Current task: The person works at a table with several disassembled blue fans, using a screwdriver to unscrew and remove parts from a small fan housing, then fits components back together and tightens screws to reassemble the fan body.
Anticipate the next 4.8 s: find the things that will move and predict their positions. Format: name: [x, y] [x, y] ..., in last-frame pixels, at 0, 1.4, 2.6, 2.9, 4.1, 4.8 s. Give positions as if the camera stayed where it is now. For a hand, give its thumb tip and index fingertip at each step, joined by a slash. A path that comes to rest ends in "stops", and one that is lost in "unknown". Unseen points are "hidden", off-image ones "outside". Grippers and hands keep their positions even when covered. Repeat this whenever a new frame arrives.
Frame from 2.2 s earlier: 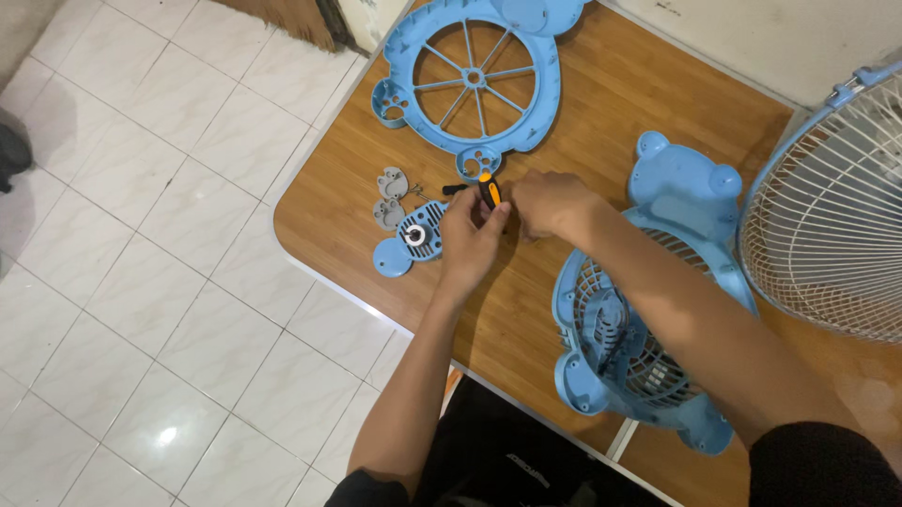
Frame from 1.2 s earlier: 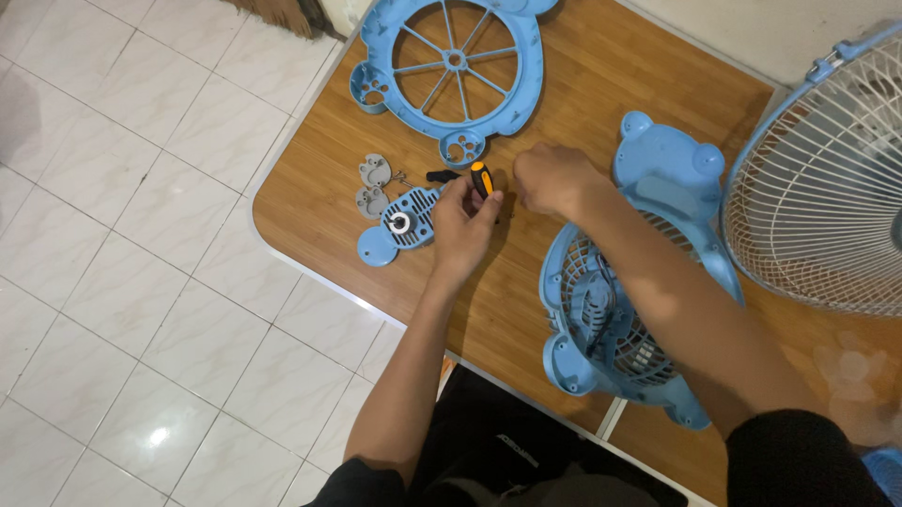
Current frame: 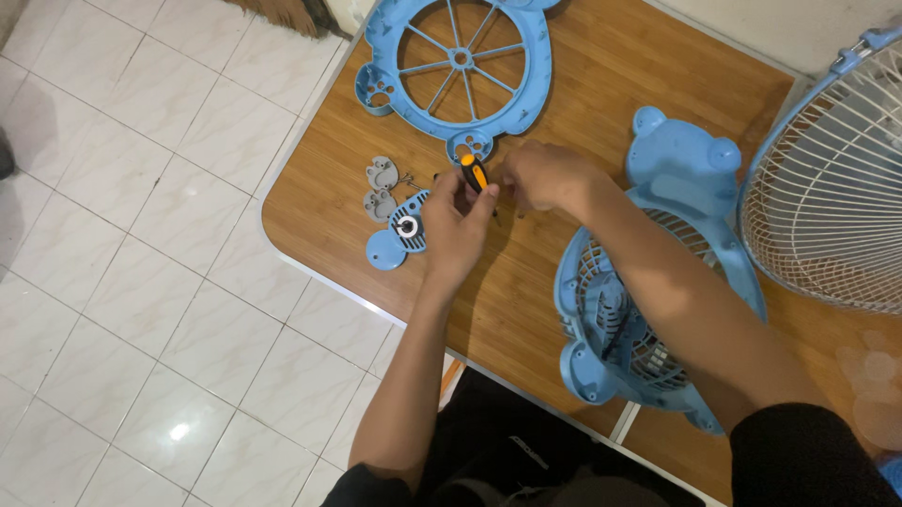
black and orange screwdriver: [475, 175] [509, 165] [748, 227] [730, 210] [660, 230] [657, 238]
small metal screw: hidden [570, 191] [688, 259] [675, 248] hidden hidden
left hand: [495, 188]/[481, 182] [529, 177]/[517, 158] [750, 248]/[772, 193] [725, 230]/[745, 170] [658, 246]/[671, 211] [652, 248]/[668, 221]
right hand: [522, 203]/[507, 186] [577, 197]/[577, 184] [693, 267]/[696, 258] [677, 256]/[681, 246] [632, 255]/[640, 255] [631, 258]/[636, 252]

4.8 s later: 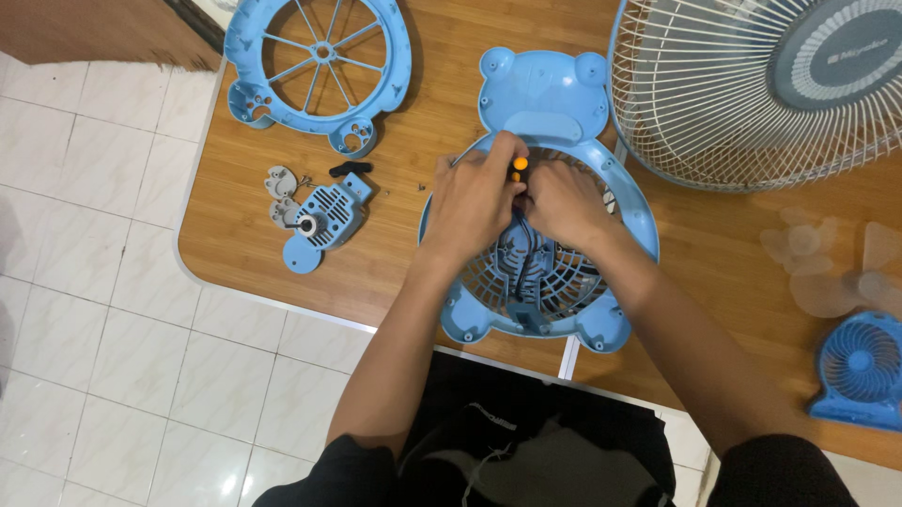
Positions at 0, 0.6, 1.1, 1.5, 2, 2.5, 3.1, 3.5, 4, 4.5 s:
left hand: [519, 183]/[519, 153] [517, 187]/[518, 154] [515, 185]/[520, 157] [513, 186]/[523, 160] [513, 187]/[522, 164] [539, 187]/[546, 158] [531, 180]/[536, 163] [542, 192]/[532, 167] [519, 189]/[543, 171] [540, 187]/[515, 171]
right hand: [523, 200]/[528, 194] [528, 216]/[524, 186] [530, 215]/[529, 187] [528, 214]/[525, 191] [524, 201]/[523, 180] [528, 189]/[520, 166] [518, 196]/[511, 181] [523, 192]/[514, 167] [522, 201]/[510, 182] [524, 199]/[526, 179]

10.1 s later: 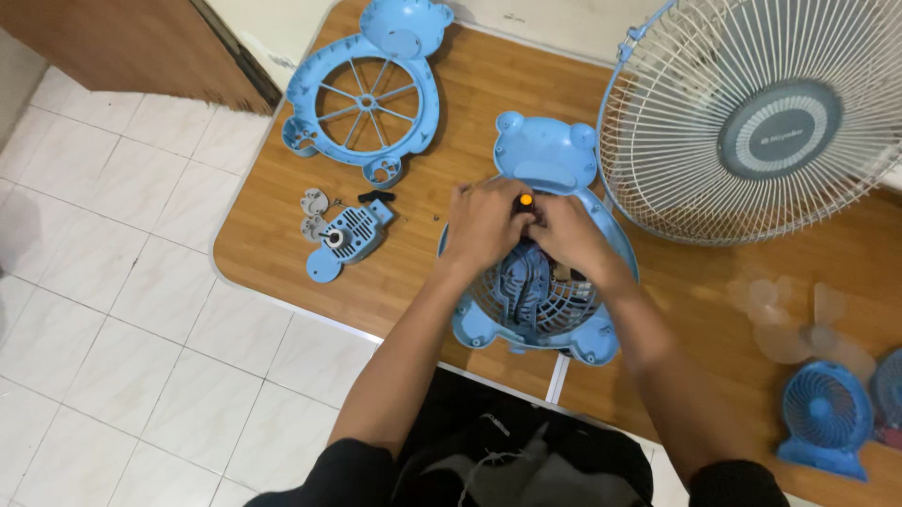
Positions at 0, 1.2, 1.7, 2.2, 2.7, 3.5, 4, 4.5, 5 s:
black and orange screwdriver: [524, 206] [352, 191] [350, 197] [354, 202] [368, 180] [519, 155] [539, 161] [558, 169] [557, 183]
left hand: [529, 220]/[525, 201] [364, 194]/[348, 168] [364, 198]/[345, 172] [366, 203]/[349, 176] [377, 180]/[359, 150] [527, 151]/[515, 112] [549, 162]/[543, 121] [568, 176]/[566, 138] [566, 194]/[564, 164]
right hand: [524, 225]/[521, 211] [396, 210]/[397, 202] [396, 210]/[397, 206] [396, 217]/[390, 198] [422, 174]/[419, 165] [562, 215]/[571, 193] [569, 221]/[579, 198] [566, 225]/[574, 202] [549, 218]/[549, 204]

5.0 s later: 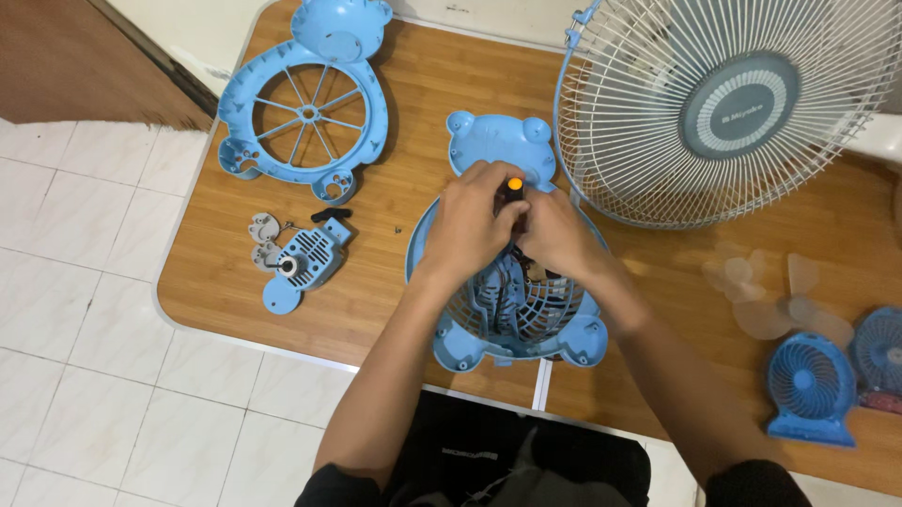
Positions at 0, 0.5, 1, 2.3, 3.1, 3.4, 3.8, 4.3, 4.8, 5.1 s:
black and orange screwdriver: [514, 196] [494, 209] [497, 215] [513, 216] stops
left hand: [525, 206]/[520, 176] [508, 219]/[500, 195] [508, 227]/[504, 204] [512, 230]/[505, 210] [508, 238]/[510, 212] [509, 232]/[503, 212] [509, 235]/[508, 210] [510, 234]/[506, 215] [512, 232]/[511, 209] [514, 237]/[513, 210]

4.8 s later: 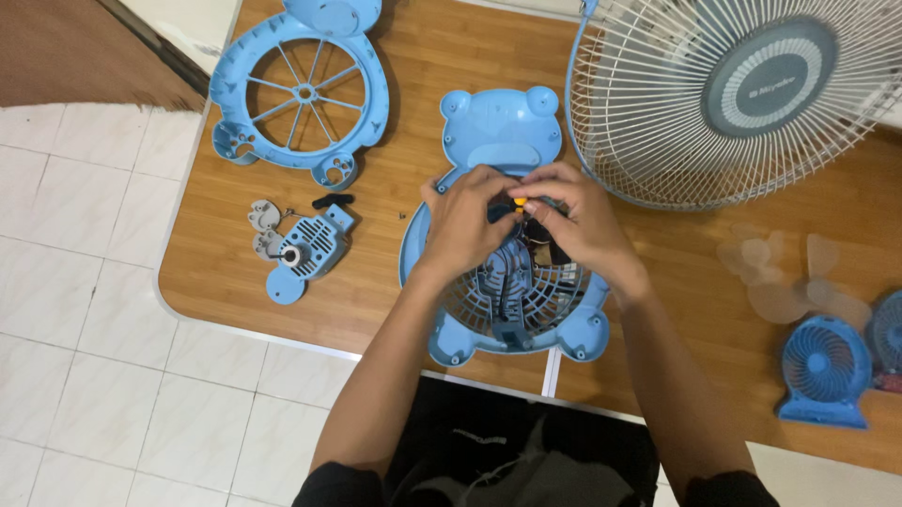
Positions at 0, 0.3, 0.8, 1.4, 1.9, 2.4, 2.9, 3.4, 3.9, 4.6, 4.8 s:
right hand: [528, 210]/[513, 195] [519, 214]/[528, 195] [515, 218]/[518, 195] [515, 217]/[530, 198] [524, 212]/[517, 195] [513, 212]/[542, 203] [525, 212]/[517, 195] [522, 212]/[524, 198] [521, 218]/[519, 198] stops

